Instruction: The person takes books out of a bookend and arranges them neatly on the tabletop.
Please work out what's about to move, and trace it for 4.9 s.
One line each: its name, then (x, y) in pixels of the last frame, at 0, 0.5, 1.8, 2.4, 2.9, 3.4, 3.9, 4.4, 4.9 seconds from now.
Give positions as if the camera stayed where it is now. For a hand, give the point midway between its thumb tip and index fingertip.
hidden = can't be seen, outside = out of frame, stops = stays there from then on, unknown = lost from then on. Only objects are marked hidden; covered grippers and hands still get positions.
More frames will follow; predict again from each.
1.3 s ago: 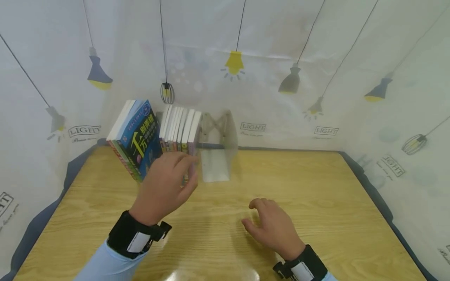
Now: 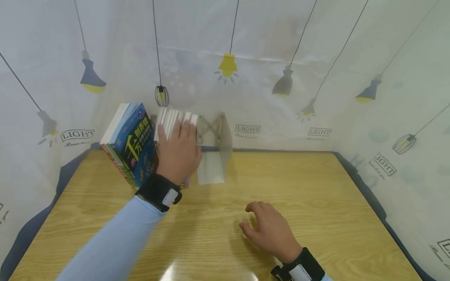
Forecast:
purple and white paperback book: (193, 144) (192, 146) (187, 152) (184, 164) (178, 174) (187, 200) (211, 232) (216, 237) (228, 227)
left hand: (198, 136) (196, 140) (187, 160) (181, 173) (169, 179) (174, 197) (198, 222) (202, 224) (195, 208)
right hand: (243, 214) (242, 214) (240, 216) (243, 216) (244, 216) (243, 211) (236, 214) (237, 228) (249, 219)

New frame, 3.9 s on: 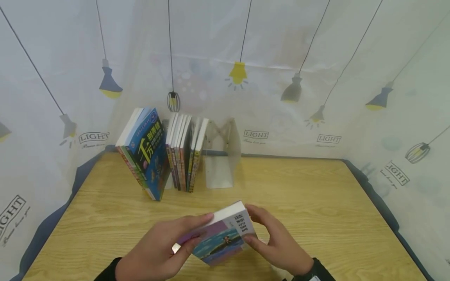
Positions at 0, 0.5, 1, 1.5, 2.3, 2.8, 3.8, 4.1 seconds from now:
purple and white paperback book: (219, 234) (224, 239) (235, 230) (262, 208) (282, 203) (280, 204) stops
left hand: (206, 224) (210, 226) (204, 209) stops
right hand: (243, 218) (244, 231) (256, 223) (277, 205) (295, 197) (293, 197) (287, 191) (270, 197)

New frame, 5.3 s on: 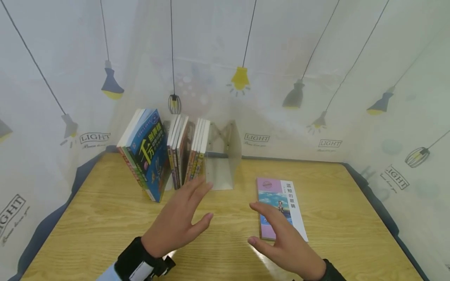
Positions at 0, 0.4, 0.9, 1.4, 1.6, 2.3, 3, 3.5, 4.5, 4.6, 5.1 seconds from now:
yellow Wimpy Kid book: (202, 155) (202, 155) (202, 155) (203, 152) (204, 151) (205, 147) (202, 149) (200, 150) (197, 159) (199, 160) (194, 168)
left hand: (214, 195) (217, 175) (218, 152) (219, 136) (217, 138) (214, 147) (211, 154) (207, 158) (198, 166) (198, 169) (191, 175)

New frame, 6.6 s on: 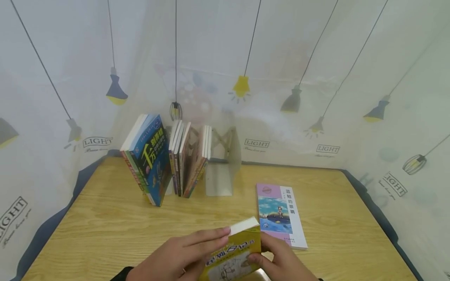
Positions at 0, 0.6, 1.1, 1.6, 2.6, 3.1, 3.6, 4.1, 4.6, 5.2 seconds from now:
yellow Wimpy Kid book: (231, 253) (233, 250) (256, 230) (279, 214) (283, 213) stops
left hand: (219, 245) (213, 227) (209, 224) (204, 223) (204, 225) (205, 224) (206, 223) (204, 221) (205, 225) (212, 214)
right hand: (244, 243) (253, 238) (274, 216) (293, 204) (297, 204) (301, 206) (292, 203) (265, 210) (244, 226) (243, 231)

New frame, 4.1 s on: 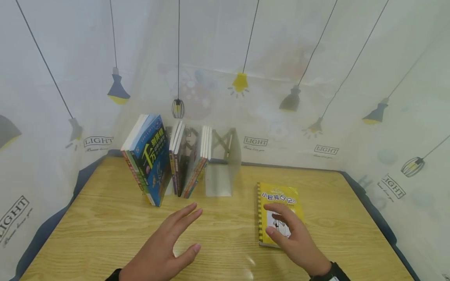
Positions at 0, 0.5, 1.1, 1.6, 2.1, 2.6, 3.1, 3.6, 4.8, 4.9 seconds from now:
light blue book with cartoon cover: (203, 162) (203, 162) (203, 162) (203, 162) (203, 162) (209, 153) (199, 159) (197, 162) (191, 171) (190, 172)
left hand: (203, 221) (205, 225) (212, 214) (219, 181) (233, 158) (221, 155) (201, 153) (197, 157) (189, 176) (188, 178)
right hand: (264, 211) (244, 226) (243, 231) (245, 235) (247, 235) (248, 235) (248, 236) (246, 236) (242, 241) (241, 241)

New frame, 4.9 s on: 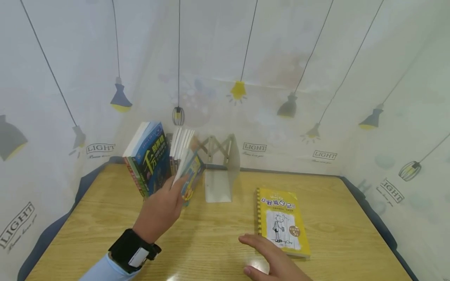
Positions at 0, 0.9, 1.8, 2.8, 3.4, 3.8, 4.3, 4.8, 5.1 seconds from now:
light blue book with cartoon cover: (189, 176) (200, 199) (229, 257) (251, 233) (279, 220) (283, 221) stops
left hand: (188, 183) (195, 208) (220, 264) (208, 229) (212, 232) (213, 235) (212, 239) stops
right hand: (240, 245) (243, 241) (243, 241) (271, 224) (296, 210) (299, 210) stops

